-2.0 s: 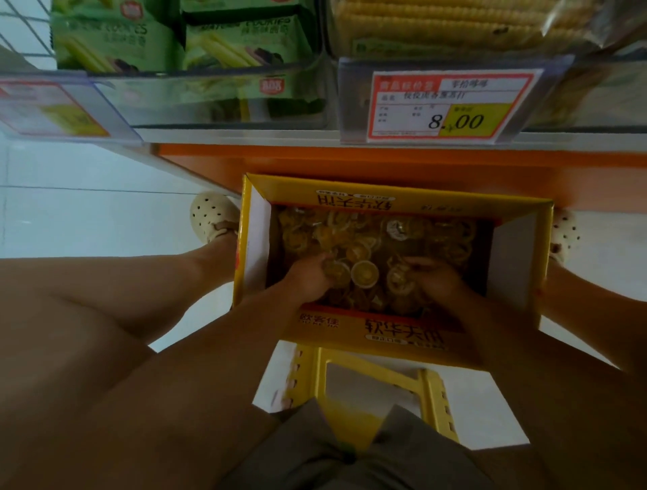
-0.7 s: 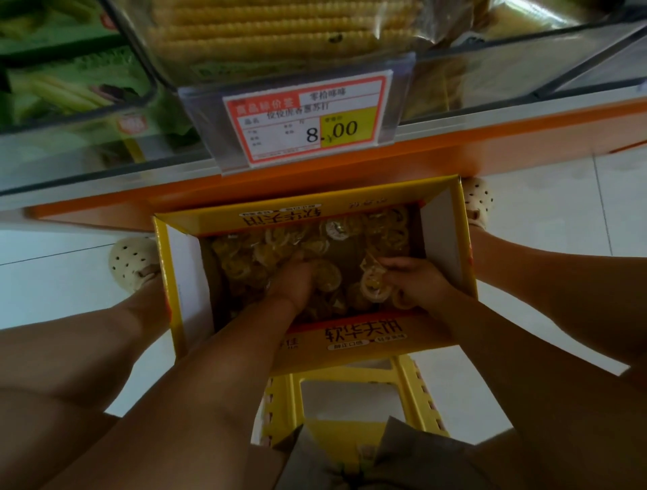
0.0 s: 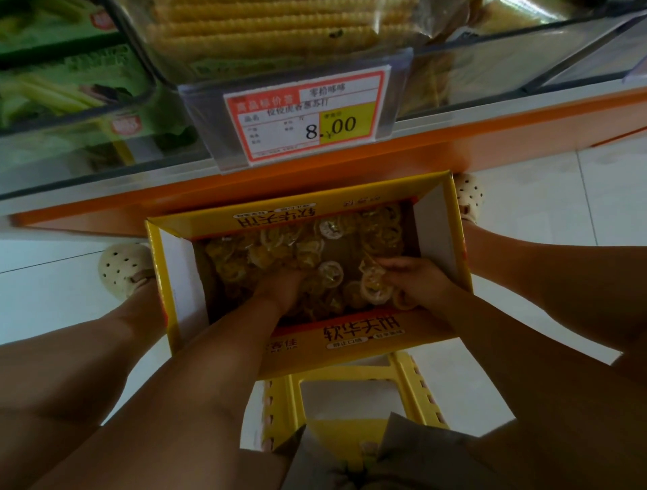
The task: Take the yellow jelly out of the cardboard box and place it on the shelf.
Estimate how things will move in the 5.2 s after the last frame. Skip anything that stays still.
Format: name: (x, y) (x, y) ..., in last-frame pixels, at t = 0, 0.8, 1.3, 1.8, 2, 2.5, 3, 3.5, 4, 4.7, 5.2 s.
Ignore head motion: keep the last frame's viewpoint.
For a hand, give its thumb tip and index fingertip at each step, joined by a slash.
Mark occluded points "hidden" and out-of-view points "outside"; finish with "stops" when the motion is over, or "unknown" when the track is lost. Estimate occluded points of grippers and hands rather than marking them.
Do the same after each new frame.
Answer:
bunch of yellow jelly cups: (382, 288) (375, 285) (349, 278) (349, 326) (383, 321) hidden hidden hidden hidden hidden hidden
bunch of yellow jelly cups: (306, 278) (314, 281) (315, 296) (296, 278) (275, 265) hidden hidden hidden hidden hidden hidden
left hand: (317, 287)/(315, 271) (314, 277)/(321, 262) (312, 274)/(329, 250) (324, 271)/(307, 231) (304, 262)/(274, 198) unknown
right hand: (385, 271)/(373, 256) (377, 270)/(369, 257) (357, 274)/(340, 253) (346, 322)/(339, 270) (390, 297)/(372, 268) unknown

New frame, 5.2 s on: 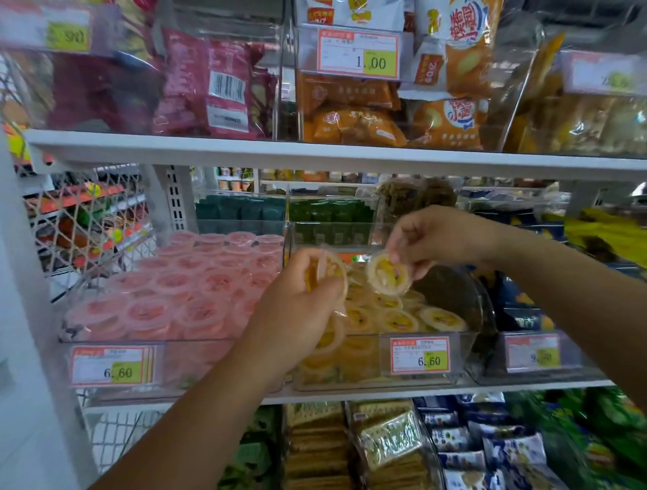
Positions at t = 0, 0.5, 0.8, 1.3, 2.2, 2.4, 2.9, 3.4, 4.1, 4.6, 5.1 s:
bunch of yellow jelly cups: (323, 298) (313, 300) (314, 295) (254, 291) (342, 254) (349, 275) hidden hidden hidden hidden hidden
left hand: (343, 271)/(349, 258) (322, 285)/(329, 265) (325, 280)/(318, 259) (270, 291)/(279, 241) (303, 271)/(305, 241) (298, 280)/(304, 251) (291, 281)/(309, 256) outside outside outside outside
right hand: (393, 265)/(389, 259) (419, 285)/(407, 290) (350, 284)/(328, 269) (327, 274)/(320, 265) (354, 249)/(351, 249) (356, 273)/(351, 271) (366, 245)/(357, 233) outside outside outside outside

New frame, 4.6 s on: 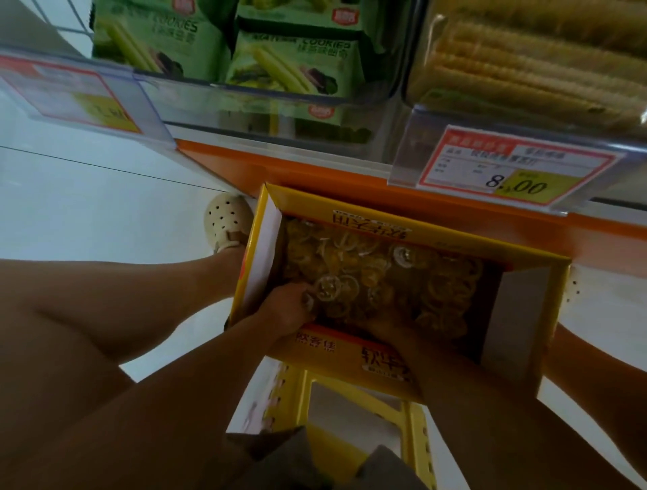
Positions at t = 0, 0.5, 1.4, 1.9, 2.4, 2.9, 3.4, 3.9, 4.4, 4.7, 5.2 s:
bunch of yellow jelly cups: hidden (381, 322) (410, 312) (433, 326) (397, 327) (424, 357) (499, 396) hidden hidden hidden hidden
bunch of yellow jelly cups: (308, 300) (304, 302) hidden hidden (352, 300) (385, 308) (430, 332) hidden hidden hidden hidden
left hand: (314, 309)/(317, 293) (311, 310)/(312, 293) (331, 294)/(332, 275) (334, 284)/(330, 281) (368, 279)/(368, 285) (416, 304)/(419, 292) (478, 332)/(465, 305) unknown
right hand: (337, 313)/(370, 284) (370, 301)/(371, 303) (407, 305)/(401, 282) (425, 315)/(422, 291) (391, 310)/(384, 285) (428, 353)/(427, 303) (460, 393)/(520, 330) unknown

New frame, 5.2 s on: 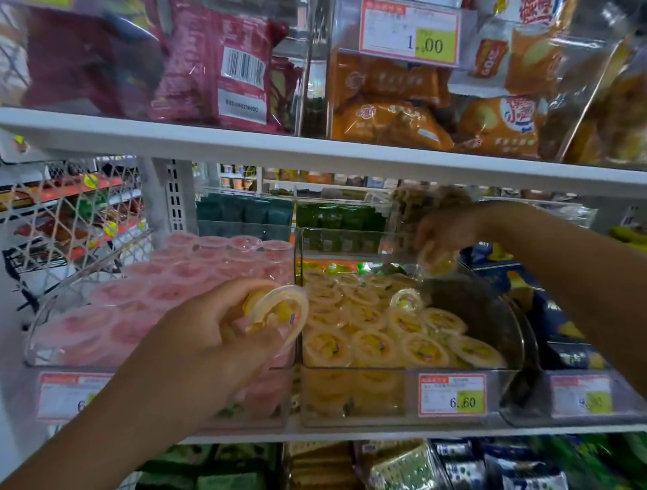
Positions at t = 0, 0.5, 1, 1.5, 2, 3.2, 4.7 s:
bunch of yellow jelly cups: (437, 261) (425, 287) hidden hidden hidden hidden hidden
bunch of yellow jelly cups: (275, 313) (294, 307) (294, 308) (303, 306) (300, 303) (254, 249) hidden
left hand: (295, 323)/(299, 282) (312, 317)/(317, 293) (312, 317)/(318, 293) (320, 315)/(325, 288) (317, 313)/(323, 289) (269, 252)/(283, 222) (315, 264)/(320, 229)
right hand: (421, 264)/(413, 255) (414, 303)/(416, 294) (405, 285)/(407, 287) (412, 304)/(396, 284) (415, 299)/(386, 289) (330, 273)/(328, 262) (381, 245)/(364, 229)

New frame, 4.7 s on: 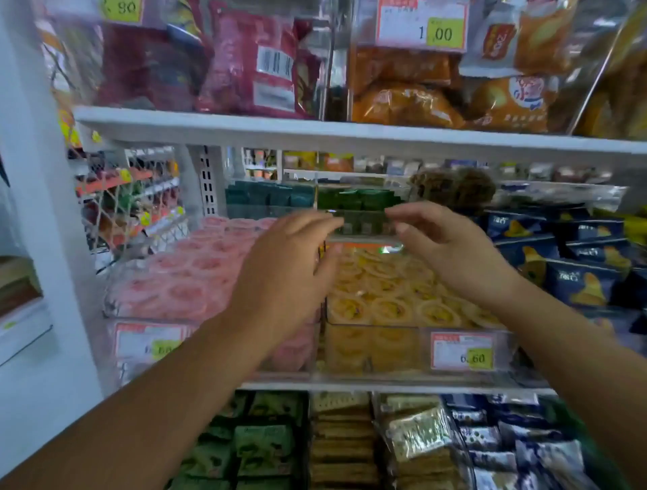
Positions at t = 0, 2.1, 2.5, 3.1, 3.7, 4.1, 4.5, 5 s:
left hand: (339, 239)/(342, 209) outside outside outside outside outside outside outside

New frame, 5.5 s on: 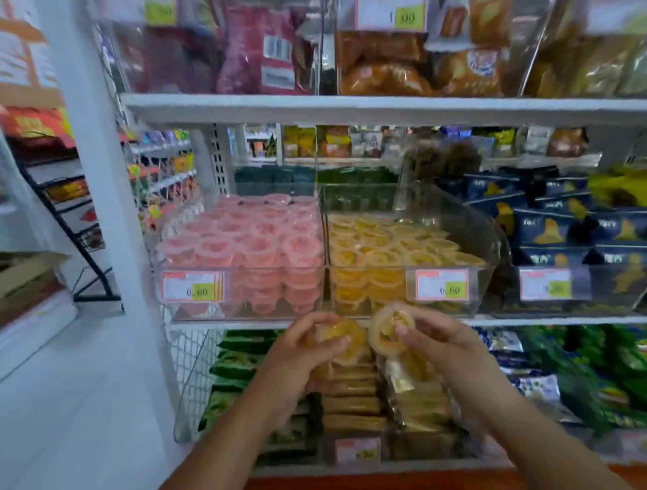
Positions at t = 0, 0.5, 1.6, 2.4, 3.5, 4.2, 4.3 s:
bunch of yellow jelly cups: (396, 338) (406, 200) hidden hidden hidden hidden hidden
bunch of yellow jelly cups: (338, 346) (294, 178) (313, 180) (280, 163) (295, 163) (313, 178) (328, 175)
left hand: (353, 346)/(347, 324) (320, 185)/(310, 165) (333, 188)/(325, 168) (296, 175)/(293, 154) (327, 161)/(315, 159) (327, 192)/(334, 138) (344, 192)/(348, 129)
right hand: (395, 329)/(385, 310) (398, 195)/(397, 199) (355, 171)/(349, 173) (349, 188)/(352, 193) (361, 169)/(361, 173) (356, 173)/(353, 188) (346, 170)/(339, 185)

